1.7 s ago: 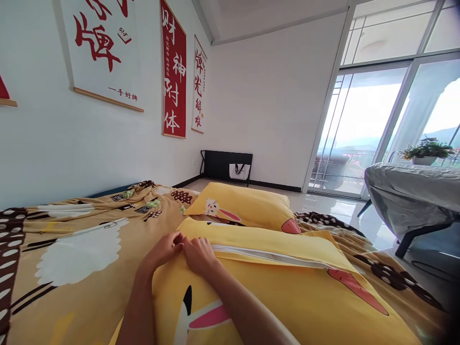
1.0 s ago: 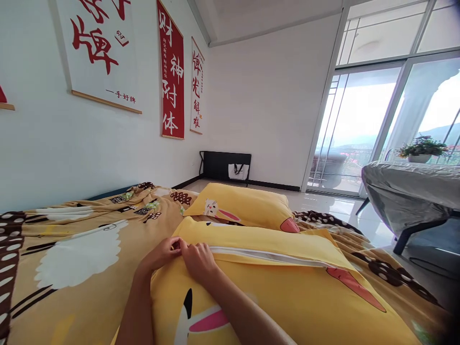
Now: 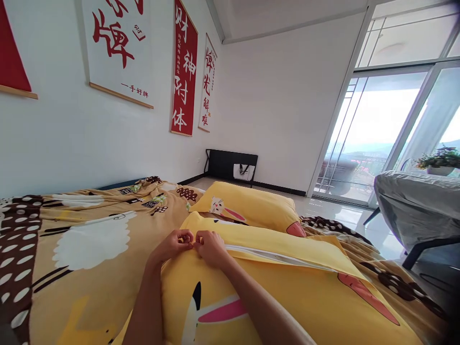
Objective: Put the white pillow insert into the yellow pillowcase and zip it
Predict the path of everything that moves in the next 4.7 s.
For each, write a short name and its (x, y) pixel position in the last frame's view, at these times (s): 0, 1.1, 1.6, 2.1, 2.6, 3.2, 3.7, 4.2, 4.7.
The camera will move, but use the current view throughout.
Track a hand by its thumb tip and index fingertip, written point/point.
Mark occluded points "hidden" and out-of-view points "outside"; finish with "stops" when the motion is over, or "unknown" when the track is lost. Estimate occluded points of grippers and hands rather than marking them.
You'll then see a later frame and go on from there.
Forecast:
yellow rabbit-print pillowcase with pillow inside: (270, 292) (266, 291) (261, 290) (257, 290) (266, 294) (274, 290) (278, 291) (277, 292) (273, 293)
left hand: (196, 244)/(192, 245) (206, 244)/(204, 244) (204, 245)/(209, 245) (247, 255)/(249, 251) (243, 247)/(247, 251) (241, 263)/(243, 264) (319, 277)/(317, 275) (317, 284)/(319, 293) (314, 282)/(310, 274)
right hand: (197, 246)/(196, 246) (224, 245)/(223, 249) (254, 252)/(253, 260) (259, 256)/(257, 262) (289, 259)/(288, 268) (330, 282)/(331, 293) (332, 283)/(332, 293) (337, 285)/(333, 293) (331, 285)/(333, 295)

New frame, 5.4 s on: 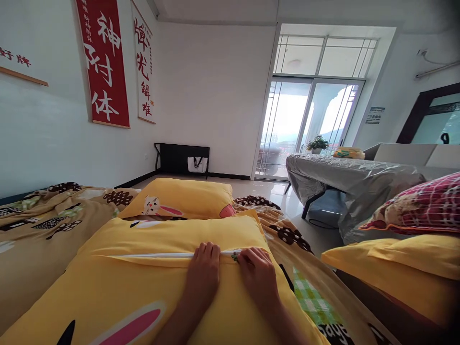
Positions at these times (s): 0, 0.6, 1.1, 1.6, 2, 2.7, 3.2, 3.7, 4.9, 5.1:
left hand: (212, 257)/(219, 258) (233, 268)/(220, 263) (231, 270)/(221, 265) (232, 268)/(220, 265) (236, 275)/(227, 274) (234, 275)/(224, 275) (233, 275)/(225, 273) (233, 276)/(225, 274) (233, 280)/(223, 272) (225, 275)/(224, 271)
right hand: (240, 255)/(240, 263) (252, 264)/(252, 274) (258, 266)/(262, 277) (262, 264)/(267, 277) (274, 268)/(274, 280) (271, 265)/(273, 275) (263, 271)/(256, 275) (269, 262)/(267, 268) (269, 266)/(268, 271) (258, 273)/(254, 274)

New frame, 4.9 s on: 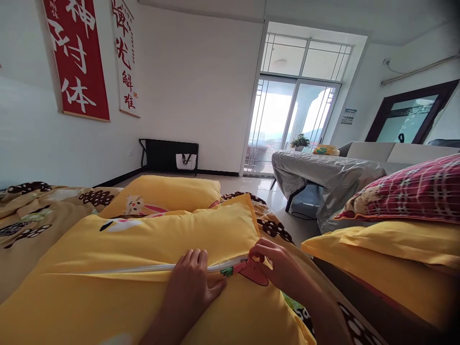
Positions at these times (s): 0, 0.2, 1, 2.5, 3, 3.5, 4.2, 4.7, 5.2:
yellow rabbit-print pillowcase with pillow inside: (160, 289) (160, 287) (161, 286) (163, 287) (165, 285) (168, 287) (169, 288) (155, 325) (167, 325)
left hand: (217, 276)/(208, 268) (210, 272)/(209, 268) (210, 271)/(209, 269) (207, 258)/(204, 268) (205, 256)/(200, 265) (188, 253)/(189, 254) (85, 256)/(85, 263) (47, 213)/(16, 245) (82, 262)/(68, 287)
right hand: (252, 260)/(251, 264) (242, 267)/(238, 268) (241, 255)/(245, 261) (251, 258)/(248, 255) (249, 249)/(249, 253) (230, 249)/(225, 248) (230, 245)/(231, 253) (249, 224)/(251, 235) (240, 250)/(248, 261)

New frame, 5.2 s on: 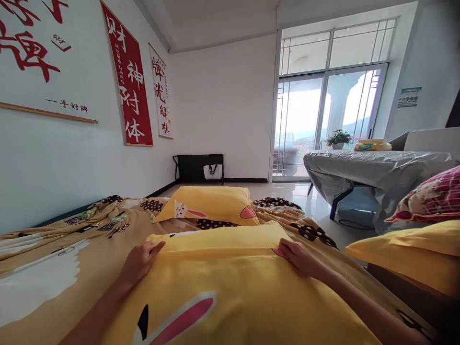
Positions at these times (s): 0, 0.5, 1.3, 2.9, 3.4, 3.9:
yellow rabbit-print pillowcase with pillow inside: (223, 292) (224, 286) (218, 284) (220, 285) (213, 297) (225, 264)
left hand: (166, 242)/(158, 258) (167, 222)/(156, 239) (153, 204)/(148, 222) (158, 236)/(158, 248) (78, 227)/(85, 223) (2, 140)/(6, 140)
right hand: (276, 245)/(285, 256) (270, 233)/(283, 248) (279, 220)/(296, 234) (273, 225)/(277, 235) (351, 208)/(339, 201) (424, 136)/(418, 149)

